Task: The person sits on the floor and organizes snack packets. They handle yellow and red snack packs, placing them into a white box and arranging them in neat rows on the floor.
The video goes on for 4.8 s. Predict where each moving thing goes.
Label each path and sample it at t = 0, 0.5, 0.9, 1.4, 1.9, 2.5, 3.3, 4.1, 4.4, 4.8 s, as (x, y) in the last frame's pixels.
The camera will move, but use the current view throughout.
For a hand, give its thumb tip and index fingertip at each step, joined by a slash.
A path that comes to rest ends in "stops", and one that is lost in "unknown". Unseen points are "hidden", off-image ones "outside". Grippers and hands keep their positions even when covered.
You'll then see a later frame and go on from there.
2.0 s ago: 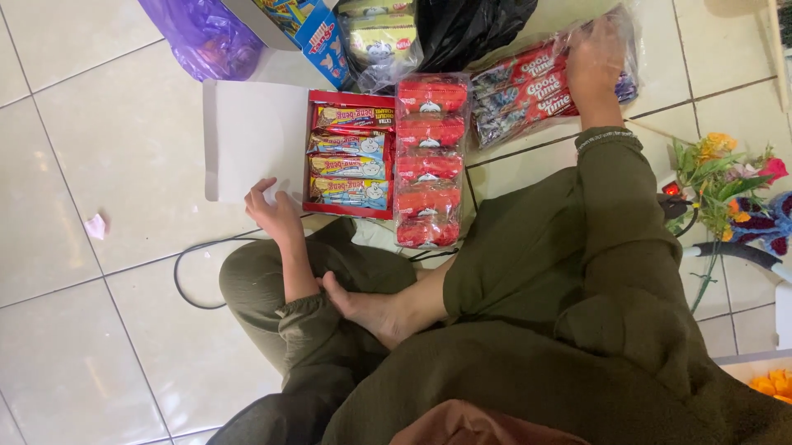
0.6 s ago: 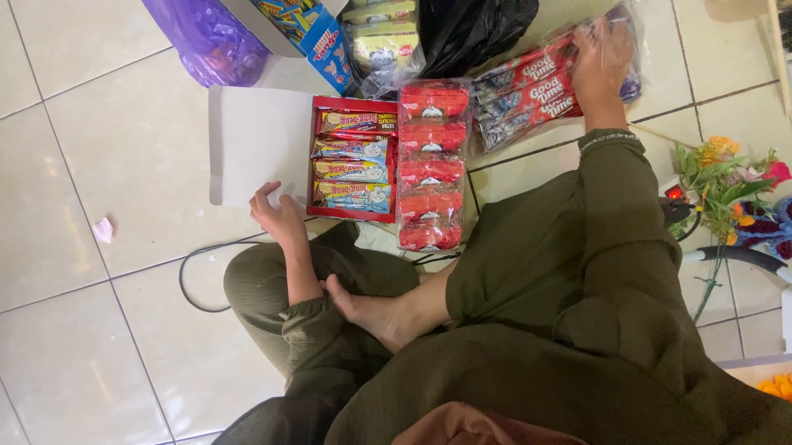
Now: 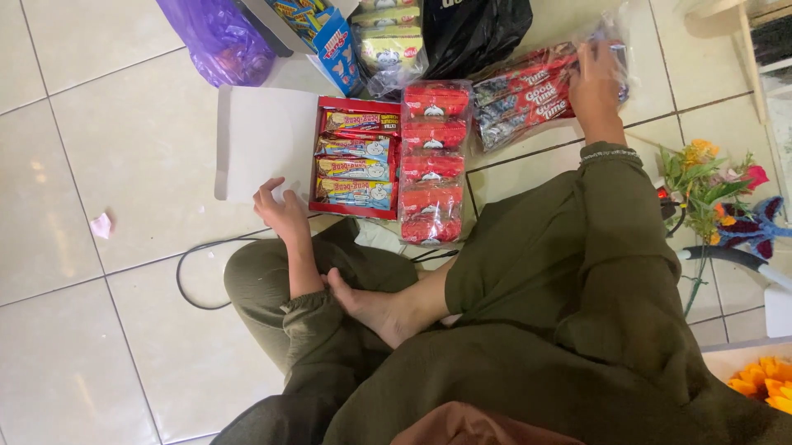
red Good Time snack packet: hidden (560, 103) (564, 101) (579, 95) (623, 98) (572, 105) (561, 109) (559, 105) hidden hidden
right hand: (572, 69)/(578, 50) (583, 62)/(589, 55) (605, 78)/(607, 60) (626, 89)/(631, 84) (681, 104)/(685, 96) (629, 71)/(632, 72) (635, 71)/(630, 72) (629, 72)/(649, 38) (602, 70)/(620, 34) (585, 73)/(574, 56)

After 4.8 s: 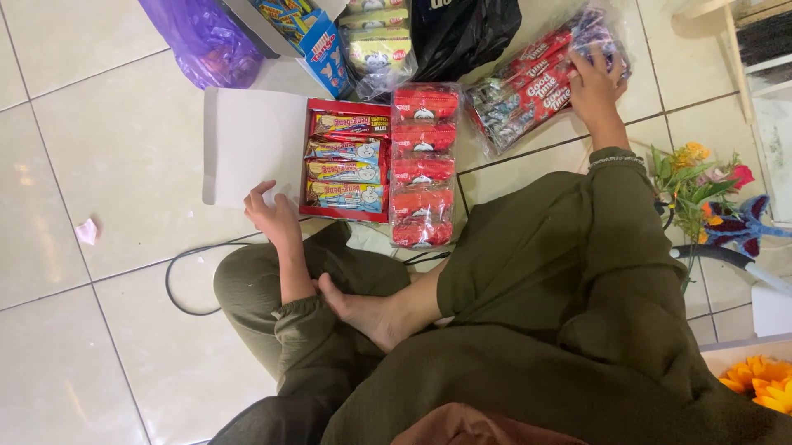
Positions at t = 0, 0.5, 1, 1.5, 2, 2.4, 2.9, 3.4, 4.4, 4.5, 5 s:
clear plastic bag of Good Time snack packs: (548, 82) (550, 80) (550, 81) (550, 82) (550, 87) (547, 98) (548, 98) (547, 98) (549, 107) stops
right hand: (575, 72)/(564, 56) (541, 81)/(553, 41) (535, 82)/(545, 61) (525, 87)/(539, 60) (525, 89)/(549, 72) (522, 96)/(542, 73) (519, 101)/(537, 71) (514, 100)/(540, 69) (520, 102)/(547, 68) (524, 96)/(552, 63) (531, 100)/(552, 70)

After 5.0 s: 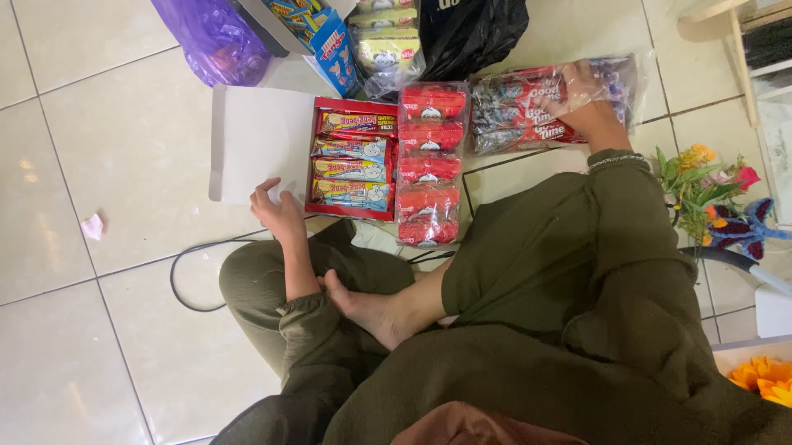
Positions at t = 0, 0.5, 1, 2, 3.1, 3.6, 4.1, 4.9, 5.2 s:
right hand: (535, 100)/(557, 70) (541, 95)/(556, 85) (532, 106)/(550, 77) (535, 113)/(544, 76) (524, 102)/(535, 79) (535, 102)/(566, 67) (541, 96)/(553, 67) (533, 90)/(557, 75) (542, 104)/(557, 91)

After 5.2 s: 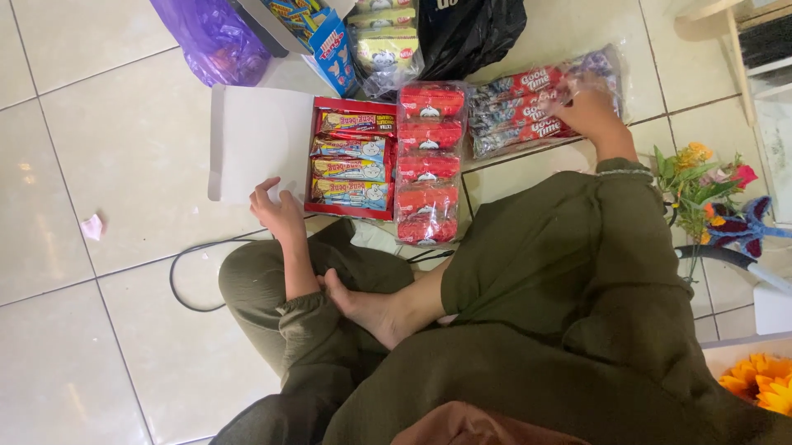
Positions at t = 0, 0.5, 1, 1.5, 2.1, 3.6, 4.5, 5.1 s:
right hand: (540, 103)/(555, 90) (550, 119)/(561, 82) (549, 109)/(566, 77) (567, 131)/(560, 116) (553, 131)/(566, 115) (531, 134)/(535, 126) (517, 150)/(544, 84) (521, 151)/(537, 83)

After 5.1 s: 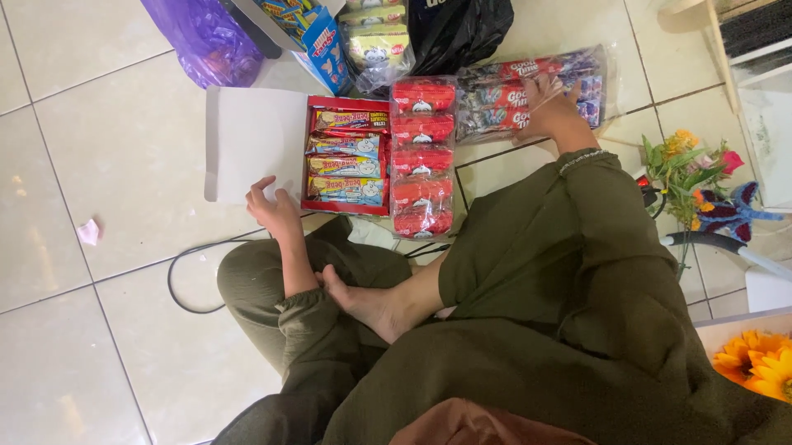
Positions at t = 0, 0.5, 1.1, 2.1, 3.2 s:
right hand: (511, 144)/(525, 77) (505, 110)/(534, 62) (504, 100)/(527, 71) (498, 96)/(529, 60) (496, 92)/(524, 60)

